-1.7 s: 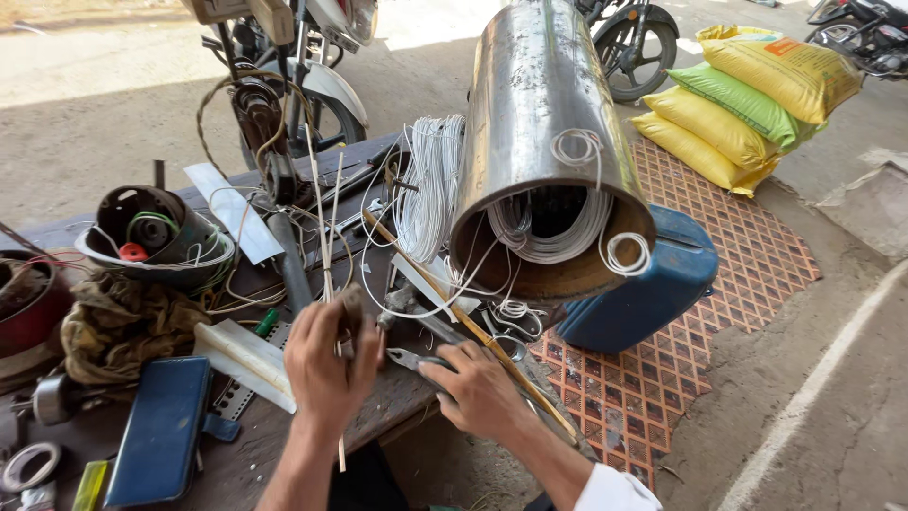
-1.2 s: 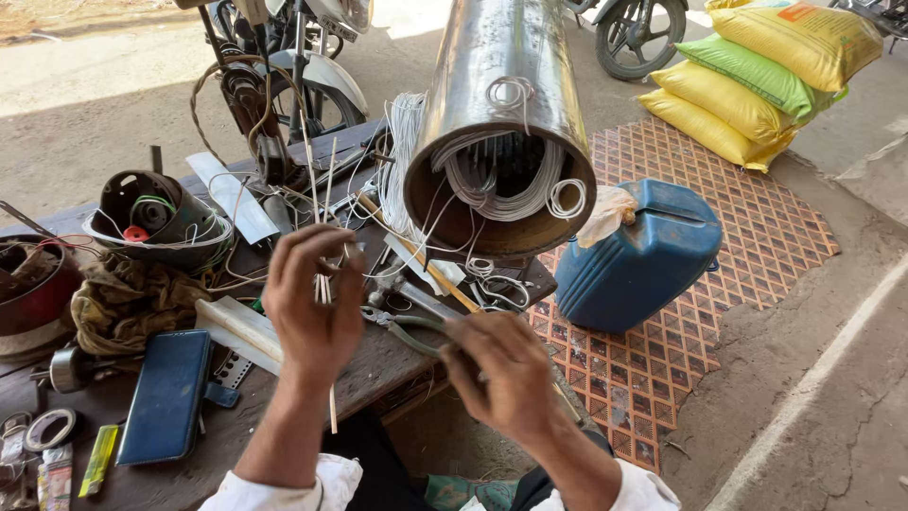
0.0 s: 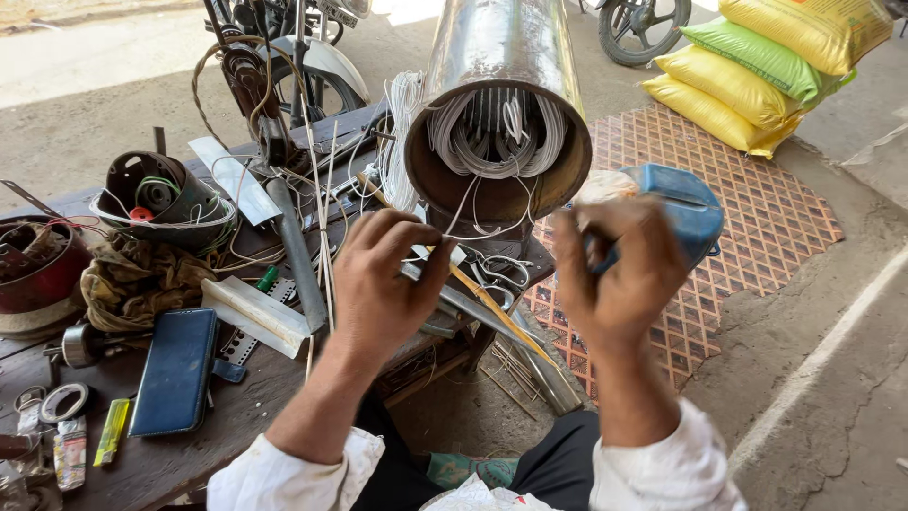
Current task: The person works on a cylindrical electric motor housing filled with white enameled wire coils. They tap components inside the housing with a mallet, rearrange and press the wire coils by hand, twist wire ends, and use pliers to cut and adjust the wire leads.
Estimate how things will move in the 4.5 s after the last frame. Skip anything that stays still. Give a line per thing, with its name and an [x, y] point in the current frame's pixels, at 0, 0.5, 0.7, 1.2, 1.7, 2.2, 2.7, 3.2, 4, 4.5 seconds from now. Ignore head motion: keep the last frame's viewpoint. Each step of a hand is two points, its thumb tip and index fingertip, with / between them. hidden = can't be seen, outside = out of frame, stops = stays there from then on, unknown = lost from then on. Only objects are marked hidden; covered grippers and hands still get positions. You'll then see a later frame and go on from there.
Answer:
left hand: [450, 238]/[433, 236] [419, 225]/[406, 213] [450, 217]/[450, 191] [516, 166]/[503, 167] [497, 169]/[504, 129] [495, 175]/[472, 145] [477, 193]/[461, 149] [463, 209]/[459, 163] [494, 353]/[497, 325] [495, 163]/[469, 176]
right hand: [557, 207]/[582, 209] [503, 234]/[502, 244] [523, 246]/[519, 238] [516, 231]/[505, 223] [503, 233]/[511, 215] [518, 242]/[528, 226] [503, 236]/[515, 227] [493, 233]/[510, 205] [469, 277]/[475, 247] [489, 248]/[493, 236]

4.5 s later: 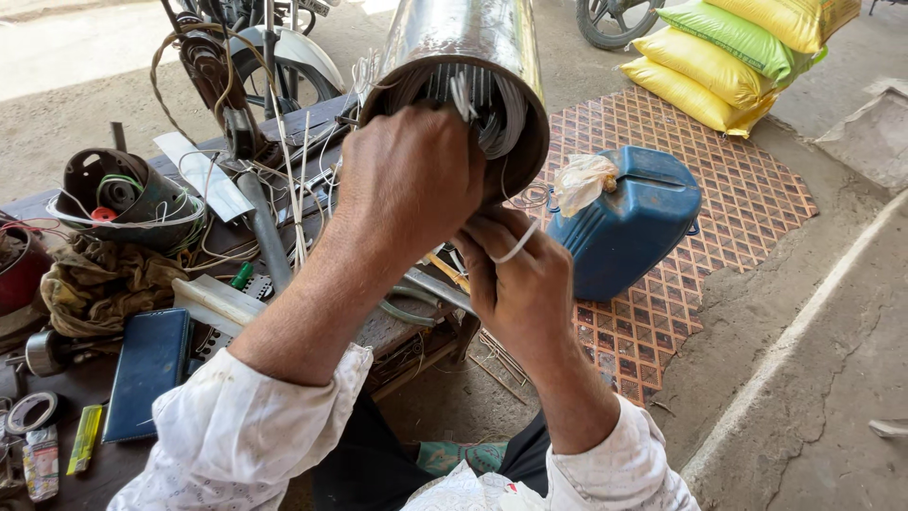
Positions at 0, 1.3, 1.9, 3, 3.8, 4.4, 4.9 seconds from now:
left hand: [464, 146]/[439, 161] [427, 203]/[426, 170] [440, 213]/[429, 175] [453, 217]/[430, 168] [434, 212]/[428, 143] [429, 251]/[436, 224] [383, 205]/[408, 225]
right hand: [461, 232]/[464, 220] [431, 205]/[472, 128] [430, 201]/[492, 89] [460, 451]/[430, 428] [477, 484]/[453, 438] [551, 398]/[553, 372] [445, 300]/[446, 295]

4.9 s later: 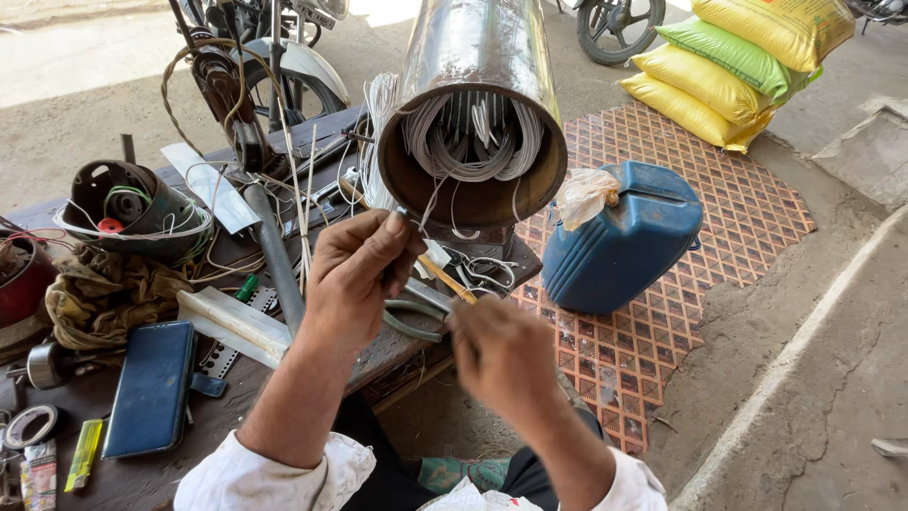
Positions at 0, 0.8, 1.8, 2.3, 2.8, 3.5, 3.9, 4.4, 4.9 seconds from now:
left hand: [395, 223]/[419, 242] [437, 265]/[447, 265] [473, 233]/[496, 231] [470, 244]/[480, 222] [499, 249]/[501, 229] [469, 257]/[465, 217] [422, 238]/[409, 198] [443, 235]/[440, 190] [471, 202]/[466, 209]
right hand: [453, 316]/[454, 311] [426, 302]/[440, 308] [483, 244]/[489, 248] [490, 222]/[521, 222] [507, 218]/[508, 206] [481, 228]/[503, 203] [468, 235]/[493, 221] [490, 232]/[494, 218] [503, 224]/[504, 216]

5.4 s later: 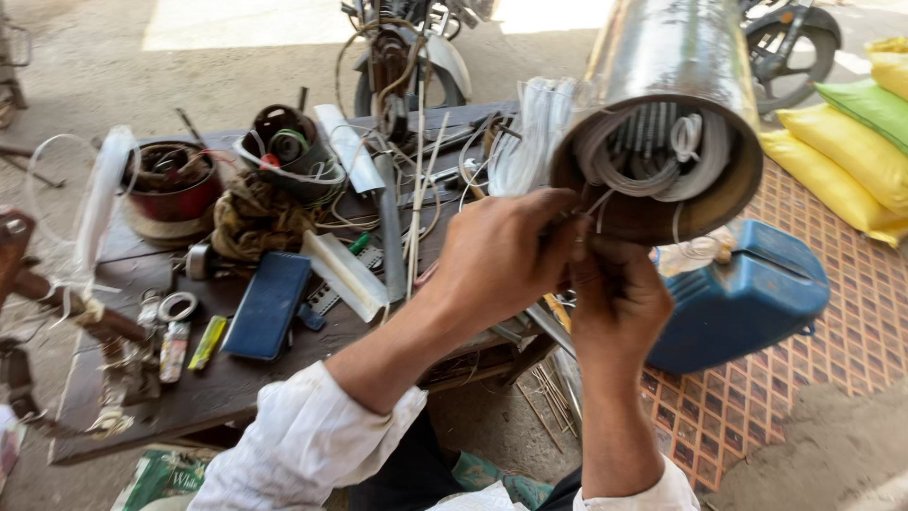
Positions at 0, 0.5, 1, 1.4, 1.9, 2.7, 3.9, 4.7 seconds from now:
cylindrical steel motor housing with white wire coils: [660, 111] [660, 111] [660, 111] [660, 111] [660, 111] [660, 111] [682, 122] [685, 117]
left hand: [575, 223]/[571, 210] [542, 235]/[534, 218] [538, 170]/[544, 152] [530, 225]/[519, 148] [559, 219]/[528, 170] [551, 203]/[518, 156] [590, 224]/[616, 182] [626, 260]/[665, 159]
right hand: [578, 247]/[586, 242] [551, 266]/[558, 239] [563, 275]/[577, 251] [575, 281]/[590, 256] [587, 296]/[600, 281] [680, 231]/[755, 204] [654, 207]/[670, 186] [674, 202]/[667, 185]

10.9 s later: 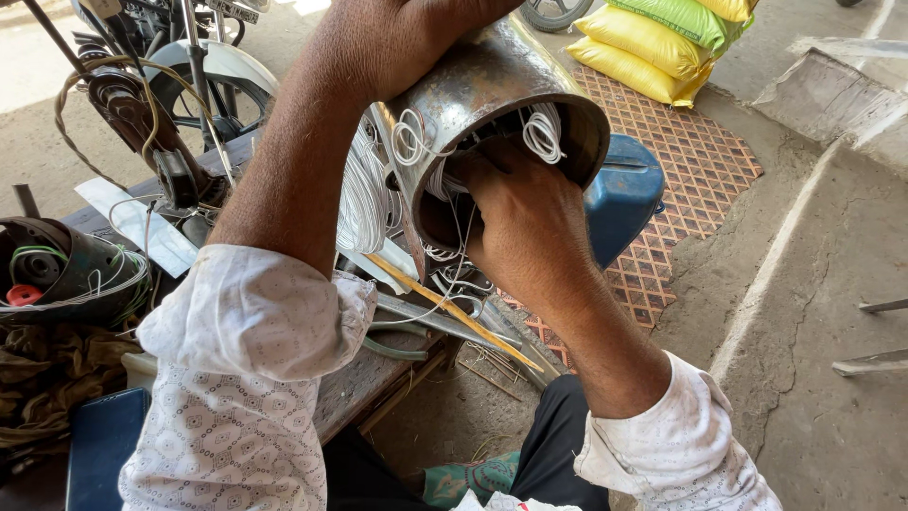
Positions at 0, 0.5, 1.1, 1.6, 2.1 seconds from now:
right hand: [477, 218]/[460, 172] [476, 214]/[451, 170] [503, 230]/[484, 214] [551, 254]/[533, 229] [528, 185]/[498, 159]

